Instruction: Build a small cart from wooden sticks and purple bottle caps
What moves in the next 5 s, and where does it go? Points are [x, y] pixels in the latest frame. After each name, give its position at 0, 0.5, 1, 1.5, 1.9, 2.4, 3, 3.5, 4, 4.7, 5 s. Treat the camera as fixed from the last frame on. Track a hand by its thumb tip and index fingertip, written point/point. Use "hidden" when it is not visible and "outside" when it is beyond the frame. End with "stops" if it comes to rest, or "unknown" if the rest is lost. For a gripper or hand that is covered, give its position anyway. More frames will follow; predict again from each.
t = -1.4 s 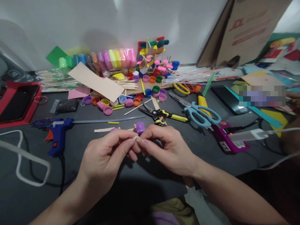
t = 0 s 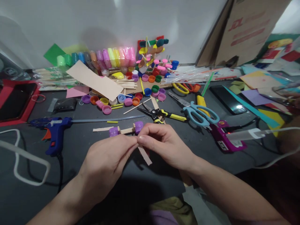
short thin wooden stick: [132, 143] [130, 144] [131, 143] [127, 145] [126, 145] [126, 147] [128, 145] [131, 145] [131, 144] [128, 144] [127, 144]
narrow beige paper strip: [145, 154] [144, 154] [141, 155] [140, 151] [142, 161] [142, 163] [140, 155] [142, 146] [139, 141] [139, 140] [137, 132]
left hand: [132, 145]/[142, 146] [135, 143]/[141, 142] [132, 142]/[134, 144] [134, 142]/[135, 145] [136, 142]/[134, 144] [138, 143]/[136, 147] [134, 145]/[138, 148] [132, 143]/[139, 145] [133, 143]/[138, 144] [136, 142]/[139, 146] [135, 141]/[136, 147]
right hand: [134, 138]/[142, 147] [135, 140]/[141, 146] [135, 143]/[136, 147] [138, 142]/[135, 140] [138, 146]/[136, 146] [141, 148]/[137, 150] [139, 143]/[140, 149] [140, 142]/[142, 145] [138, 141]/[141, 144] [140, 141]/[142, 145] [138, 142]/[140, 144]

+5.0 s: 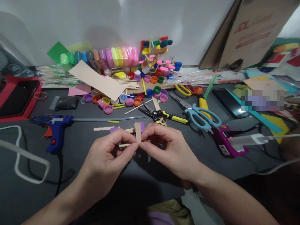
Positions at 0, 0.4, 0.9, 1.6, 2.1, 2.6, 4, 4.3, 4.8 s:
narrow beige paper strip: [138, 133] [139, 135] [138, 135] [137, 135] [141, 141] [139, 138] [138, 137] [137, 131] [137, 134]
left hand: [136, 143]/[136, 148] [136, 144]/[135, 148] [139, 143]/[135, 147] [138, 143]/[133, 146] [139, 147]/[137, 153] [141, 147]/[135, 150] [138, 141]/[137, 144] [136, 139]/[134, 143] [138, 138]/[135, 141]
right hand: [139, 143]/[140, 146] [139, 143]/[141, 146] [139, 143]/[140, 147] [139, 141]/[142, 146] [141, 146]/[143, 151] [140, 145]/[142, 151] [140, 140]/[138, 144] [138, 137]/[138, 142] [138, 137]/[138, 144]

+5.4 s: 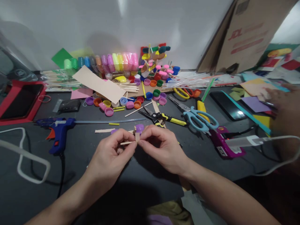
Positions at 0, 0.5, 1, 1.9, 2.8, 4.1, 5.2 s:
narrow beige paper strip: [137, 137] [139, 138] [140, 140] [141, 142] [138, 143] [141, 142] [140, 145]
left hand: [137, 142]/[135, 144] [136, 142]/[136, 147] [139, 142]/[139, 145] [136, 144]/[137, 150] [134, 144]/[137, 148] [136, 145]/[138, 149] [139, 143]/[141, 148]
right hand: [139, 140]/[140, 146] [138, 141]/[143, 145] [140, 141]/[143, 144] [138, 145]/[144, 145] [141, 142]/[142, 149] [141, 144]/[144, 149] [140, 146]/[146, 151]

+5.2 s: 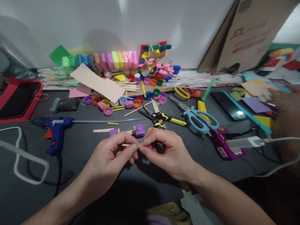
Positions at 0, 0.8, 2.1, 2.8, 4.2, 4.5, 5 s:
narrow beige paper strip: [139, 146] [141, 145] [140, 148] [142, 148] outside outside hidden
blue hot glue gun: [56, 127] [56, 127] [56, 127] [56, 127] [43, 129] [44, 130] outside
left hand: [138, 144]/[140, 149] [136, 146]/[139, 148] [138, 145]/[143, 147] [137, 146]/[144, 147] outside outside unknown
right hand: [140, 146]/[145, 153] [138, 146]/[143, 148] [143, 150]/[147, 156] [142, 150]/[141, 147] [31, 151]/[59, 142] [45, 146]/[57, 137] [18, 148]/[25, 141]

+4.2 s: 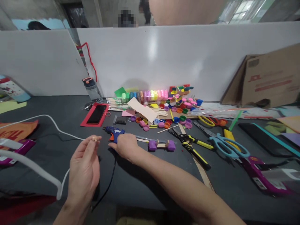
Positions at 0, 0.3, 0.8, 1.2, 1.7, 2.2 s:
narrow beige paper strip: [94, 139] [106, 145] [104, 159] [129, 135] [138, 126] [137, 127]
blue hot glue gun: [115, 133] [113, 134] [114, 124] [174, 108] [176, 125] [169, 130]
left hand: [97, 137]/[96, 138] [106, 144]/[105, 145] [105, 155]/[103, 154] [130, 134]/[128, 135] [140, 125]/[137, 126] [137, 126]/[135, 127]
right hand: [108, 144]/[118, 144] [112, 144]/[116, 140] [114, 139]/[116, 136] [167, 123]/[170, 126] [175, 139]/[175, 140] [166, 145]/[168, 145]

